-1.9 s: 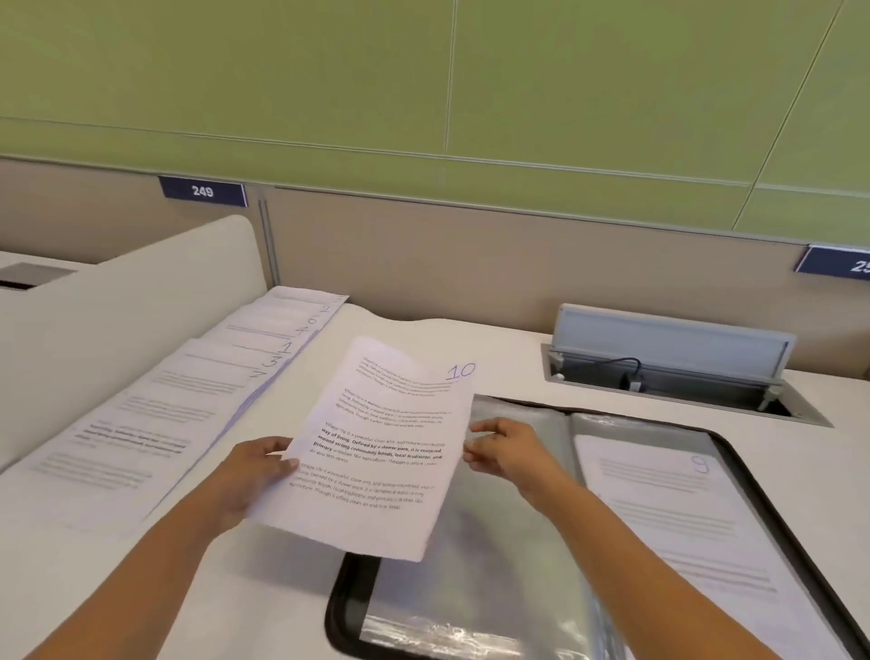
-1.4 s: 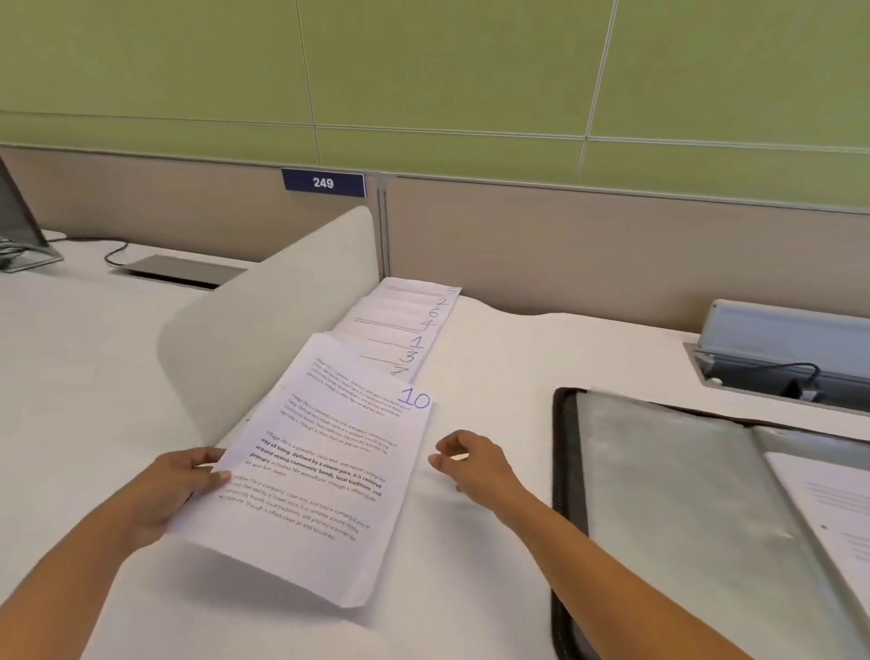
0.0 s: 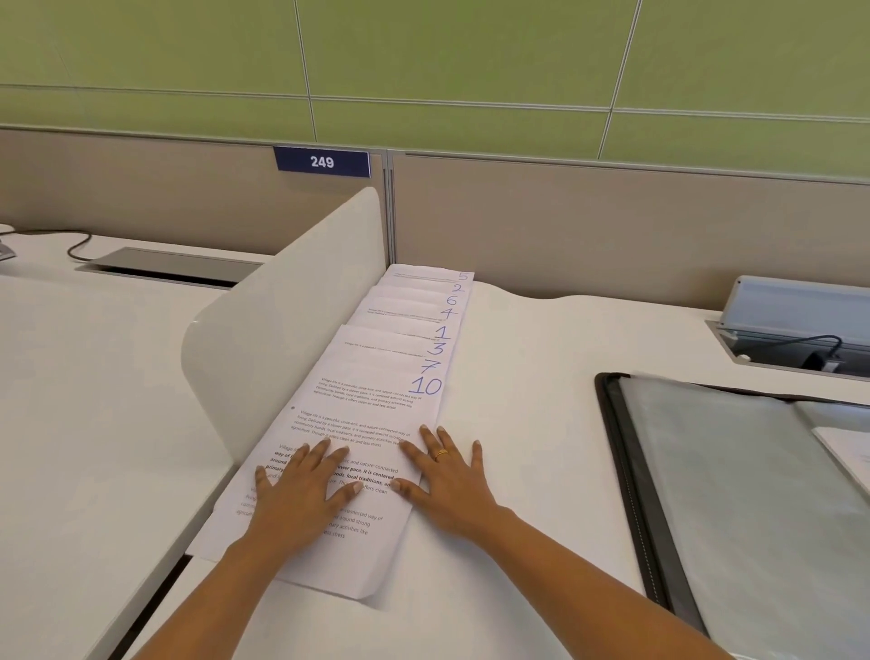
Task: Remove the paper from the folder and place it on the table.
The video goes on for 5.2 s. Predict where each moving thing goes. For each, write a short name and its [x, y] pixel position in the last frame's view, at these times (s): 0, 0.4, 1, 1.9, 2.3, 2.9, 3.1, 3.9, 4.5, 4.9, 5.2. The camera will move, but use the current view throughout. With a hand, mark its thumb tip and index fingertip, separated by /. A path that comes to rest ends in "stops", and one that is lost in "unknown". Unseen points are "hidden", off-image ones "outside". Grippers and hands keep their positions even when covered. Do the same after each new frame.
printed sheet numbered 10: [347, 469] [347, 468] [545, 443] [545, 443] [545, 443] [545, 443] [545, 443] hidden hidden hidden hidden
left hand: [357, 475]/[345, 437] [360, 474]/[344, 438] [589, 496]/[562, 451] [810, 553]/[758, 497] [794, 546]/[748, 498] [789, 392]/[740, 398] [777, 357]/[750, 373] [857, 467]/[811, 426] outside/[830, 416] outside/[838, 418] outside/[839, 415]
right hand: [398, 481]/[400, 432] [434, 469]/[430, 431] [728, 486]/[705, 476] outside outside outside outside outside outside outside outside

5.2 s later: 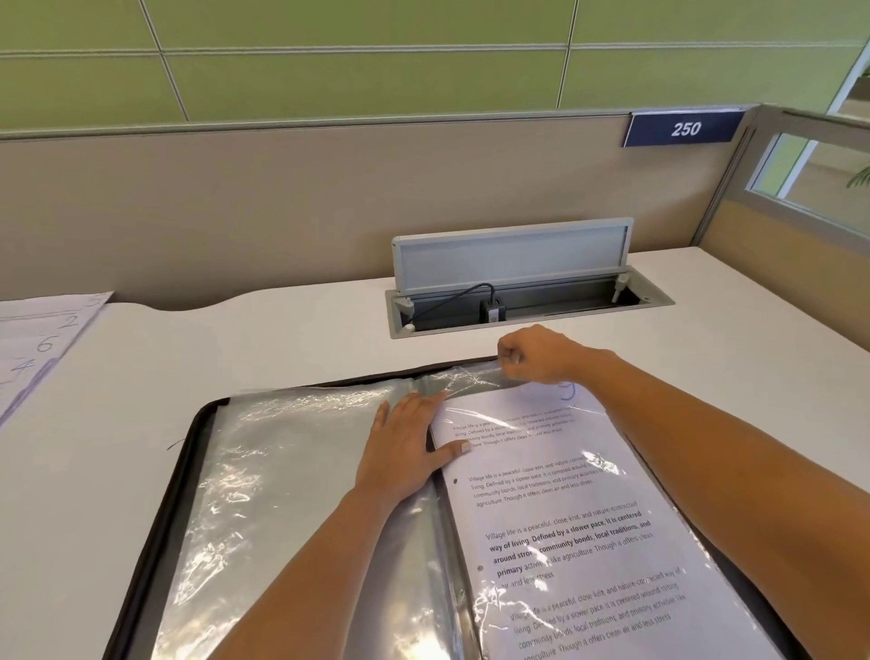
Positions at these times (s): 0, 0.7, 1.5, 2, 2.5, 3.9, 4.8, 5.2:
printed sheet numbered 9: [571, 524] [567, 523] [538, 446] [523, 420] [516, 393] [511, 246] [287, 549] outside
left hand: [468, 437]/[445, 383] [463, 431]/[434, 377] [465, 430]/[433, 376] [466, 432]/[436, 380] [465, 430]/[437, 380] [423, 390]/[418, 371] [199, 528]/[208, 527] outside
right hand: [502, 366]/[505, 370] [507, 400]/[518, 384] [493, 324]/[493, 326] [528, 329]/[557, 300] [534, 319]/[548, 315] [552, 262]/[561, 259] [402, 431]/[396, 428] [175, 525]/[159, 514]

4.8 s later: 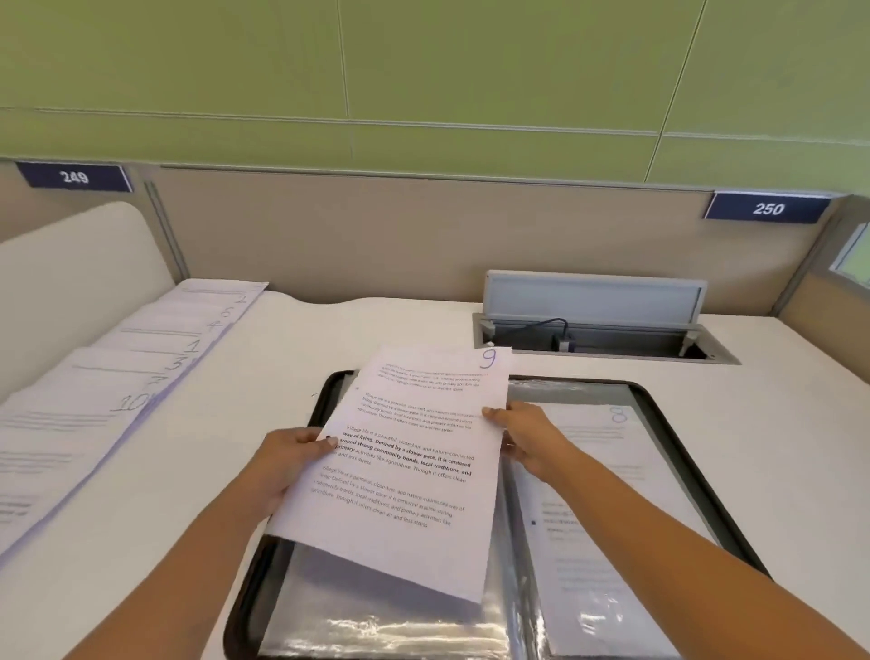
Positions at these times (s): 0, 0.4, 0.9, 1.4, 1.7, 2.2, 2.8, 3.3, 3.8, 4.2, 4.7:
printed sheet numbered 9: [405, 463] [161, 507] outside outside outside outside outside [33, 498] stops
left hand: [339, 445]/[342, 447] [125, 490]/[128, 483] outside outside outside outside outside/[0, 480] [248, 502]/[252, 460] [399, 523]/[380, 478] [402, 525]/[380, 479] [409, 527]/[385, 491]
right hand: [482, 413]/[478, 410] [323, 441]/[317, 430] [106, 480]/[107, 469] [64, 485]/[83, 477] [57, 487]/[83, 467] [54, 487]/[83, 459] [125, 485]/[136, 471] [420, 473]/[414, 463] [596, 516]/[671, 489] [594, 511]/[657, 477] [563, 502]/[578, 482]

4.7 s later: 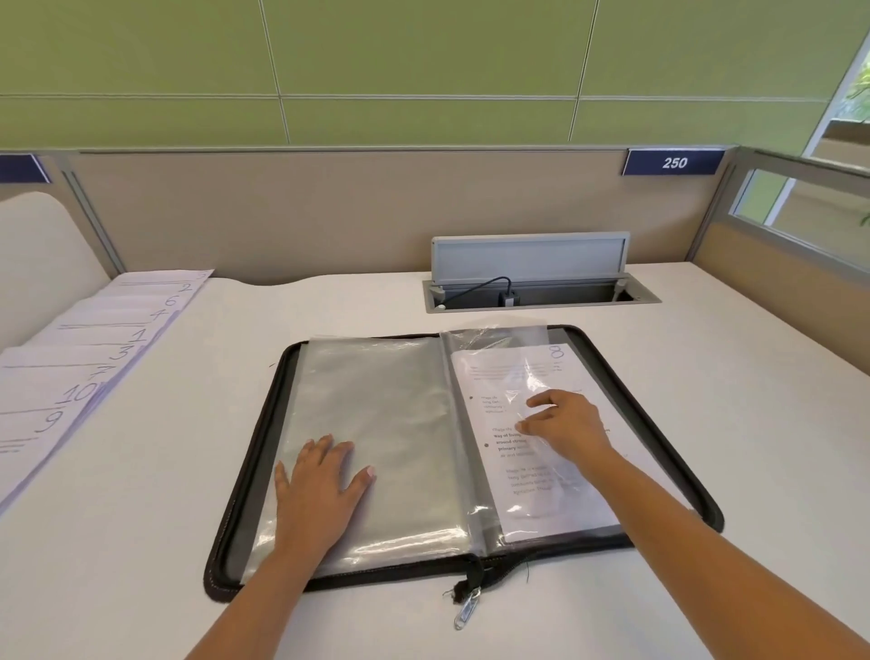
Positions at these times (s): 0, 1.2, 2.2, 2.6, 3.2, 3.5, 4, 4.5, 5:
printed sheet numbered 8: [557, 435] [557, 435] [557, 435] [557, 435] [557, 435] [557, 435] [558, 437] [560, 441] [552, 416]
left hand: [378, 462]/[353, 438] [297, 468]/[251, 425] [473, 384]/[463, 363] [482, 378]/[471, 351] stops
right hand: [514, 424]/[526, 406] [505, 418]/[505, 426] [542, 352]/[546, 333] [533, 350]/[542, 324] [505, 337]/[500, 332] [504, 329]/[506, 335] [515, 349]/[509, 346] [520, 356]/[516, 350] [511, 339]/[511, 336]

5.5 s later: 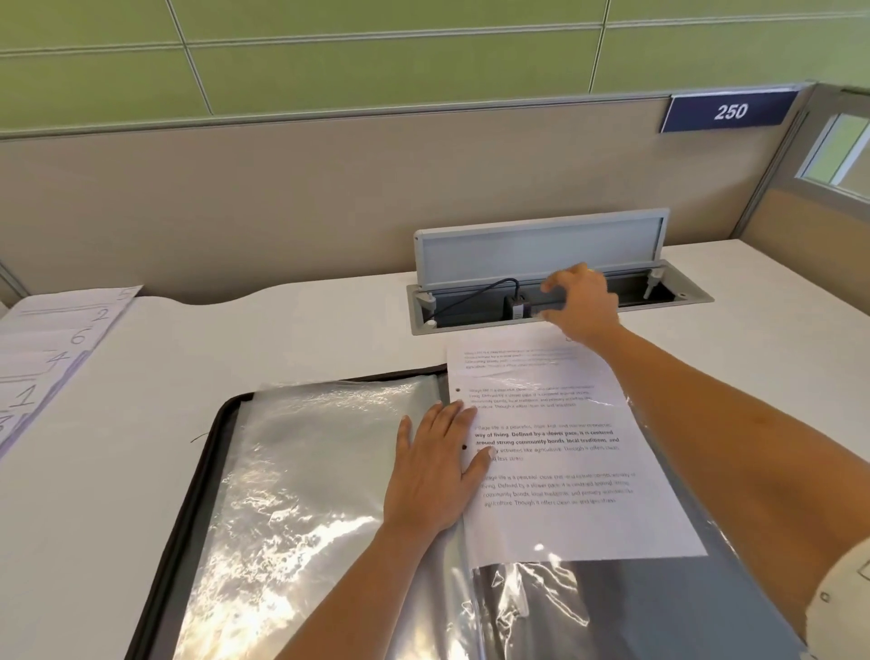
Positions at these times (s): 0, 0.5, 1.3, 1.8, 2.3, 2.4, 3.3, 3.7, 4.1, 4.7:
printed sheet numbered 8: [557, 438] [552, 415] [529, 336] [544, 246] [493, 312] [488, 356] [405, 519] [233, 549] outside outside
left hand: [487, 447]/[473, 401] [490, 447]/[471, 400] [487, 444]/[470, 396] [489, 445]/[473, 398] [345, 388]/[352, 378] [288, 380]/[324, 376] [287, 544]/[284, 485] [46, 630]/[43, 563] outside outside
right hand: [539, 311]/[545, 289] [548, 327]/[559, 314] [545, 300]/[558, 292] [589, 241]/[602, 241] [563, 301]/[561, 288] [562, 327]/[557, 311] [518, 530]/[504, 481] [345, 556]/[342, 525] outside outside

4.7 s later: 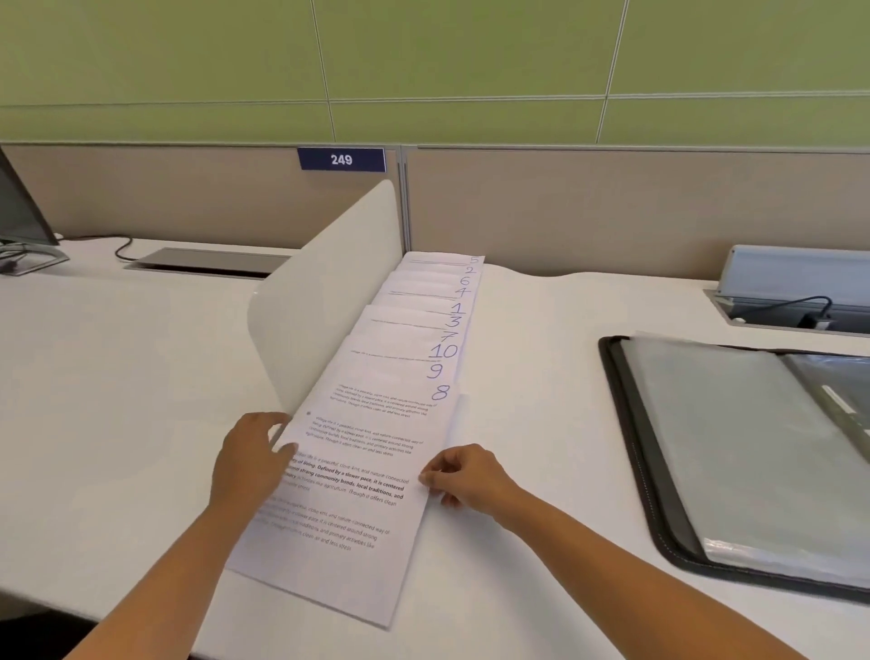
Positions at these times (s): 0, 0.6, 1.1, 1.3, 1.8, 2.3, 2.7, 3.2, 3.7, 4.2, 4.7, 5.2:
printed sheet numbered 8: [356, 487] [364, 485] [362, 486] [359, 483] [326, 452] [326, 452] [326, 452] [326, 452] hidden hidden hidden hidden
black zip folder with clear sleeves: [761, 460] [761, 460] [761, 460] [761, 460] [761, 460] [761, 460] [839, 475] [865, 485] outside outside outside outside
left hand: [291, 445]/[288, 419] [370, 451]/[352, 418] [364, 446]/[345, 417] [371, 441]/[350, 414] [503, 447]/[480, 417] [683, 458]/[637, 423] [757, 473]/[652, 425] [737, 469]/[680, 426] outside/[804, 440] outside outside outside
right hand: [421, 474]/[425, 478] [437, 460]/[437, 432] [436, 459]/[430, 429] [443, 461]/[434, 433] [554, 461]/[548, 449] [785, 463]/[782, 435] outside/[810, 443] outside/[842, 447] outside outside outside outside

